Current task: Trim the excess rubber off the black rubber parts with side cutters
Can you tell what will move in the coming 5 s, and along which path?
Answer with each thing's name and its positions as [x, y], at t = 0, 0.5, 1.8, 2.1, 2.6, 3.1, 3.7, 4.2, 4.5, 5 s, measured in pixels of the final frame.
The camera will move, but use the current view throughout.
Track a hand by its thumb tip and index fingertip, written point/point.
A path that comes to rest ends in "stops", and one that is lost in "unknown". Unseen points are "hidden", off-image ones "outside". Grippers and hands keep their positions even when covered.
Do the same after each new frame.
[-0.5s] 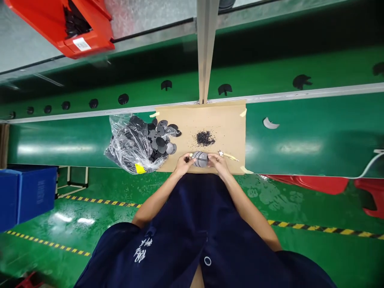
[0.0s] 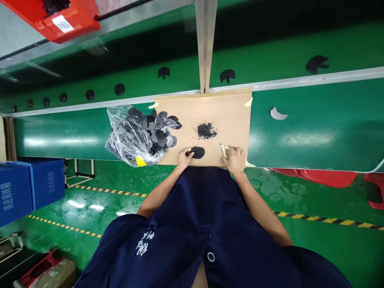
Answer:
yellow-handled side cutters: [224, 150] [214, 152] [215, 151] [229, 150] [232, 155] [233, 161] [230, 155] [230, 156] [228, 155] [226, 152]
stack of black rubber parts: [197, 153] [202, 155] [203, 154] [208, 156] [209, 161] [208, 166] [208, 163] stops
left hand: [193, 152]/[190, 153] [196, 157]/[197, 158] [198, 152]/[196, 157] [193, 160]/[193, 159] [189, 161]/[193, 170] [193, 162]/[190, 171] [193, 166]/[191, 171] [194, 160]/[189, 169] stops
right hand: [224, 156]/[227, 147] [211, 153]/[210, 153] [203, 153]/[210, 150] [208, 159]/[219, 148] [210, 163]/[220, 151] [208, 169]/[221, 156] [210, 164]/[219, 154] [208, 164]/[219, 154] [209, 163]/[218, 153] [207, 161]/[216, 148]

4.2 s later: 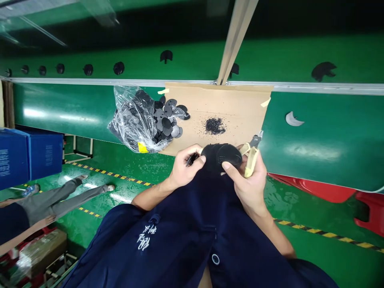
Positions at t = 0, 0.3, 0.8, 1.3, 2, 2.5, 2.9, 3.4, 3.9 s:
yellow-handled side cutters: [251, 154] [249, 154] [247, 149] [246, 152] [248, 149] [246, 149] [236, 150] [234, 147] [225, 154]
stack of black rubber parts: [221, 158] [220, 158] [220, 155] [217, 157] [221, 155] [221, 157] [215, 154] [219, 147] [213, 149]
left hand: [207, 153]/[199, 162] [207, 154]/[200, 162] [208, 154]/[200, 162] [205, 155]/[196, 165] [204, 153]/[203, 166] [210, 155]/[198, 164] [212, 151]/[199, 159] [214, 144]/[205, 150] [213, 146]/[207, 150]
right hand: [222, 160]/[234, 151] [222, 159]/[233, 150] [221, 157]/[231, 145] [219, 159]/[229, 145] [222, 157]/[231, 145] [224, 156]/[226, 148] [225, 150]/[225, 150] [225, 146]/[227, 142] [220, 153]/[222, 150]

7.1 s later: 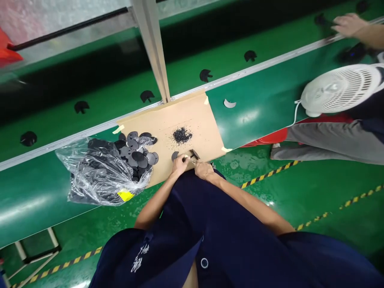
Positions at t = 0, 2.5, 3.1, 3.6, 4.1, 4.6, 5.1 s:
stack of black rubber parts: [185, 158] [197, 162] [193, 158] [190, 154] [192, 156] [194, 157] [195, 156]
left hand: [188, 156]/[188, 159] [204, 163]/[201, 165] unknown

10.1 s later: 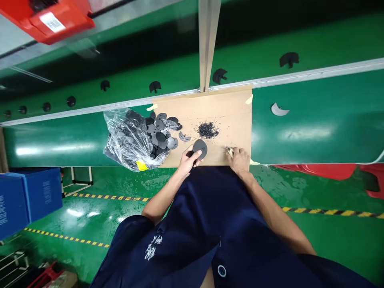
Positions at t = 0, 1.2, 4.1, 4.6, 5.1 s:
yellow-handled side cutters: [230, 152] [240, 149] stops
stack of black rubber parts: [199, 150] [170, 175] [210, 236] [180, 157] [175, 144]
left hand: [202, 148]/[198, 150] [171, 165]/[169, 173] [221, 250]/[224, 200] [169, 165]/[173, 147] [178, 142]/[176, 141]
right hand: [226, 152]/[231, 149] [185, 147]/[181, 145] unknown

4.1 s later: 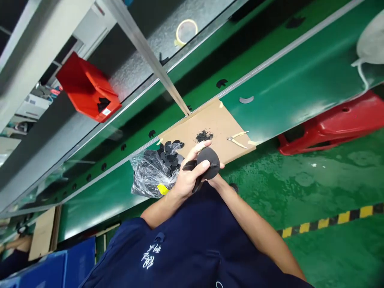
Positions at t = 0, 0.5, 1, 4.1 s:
stack of black rubber parts: [207, 163] [178, 142] [181, 153] [194, 139]
left hand: [211, 158]/[206, 139] [166, 133]/[168, 131] [182, 150]/[181, 152] unknown

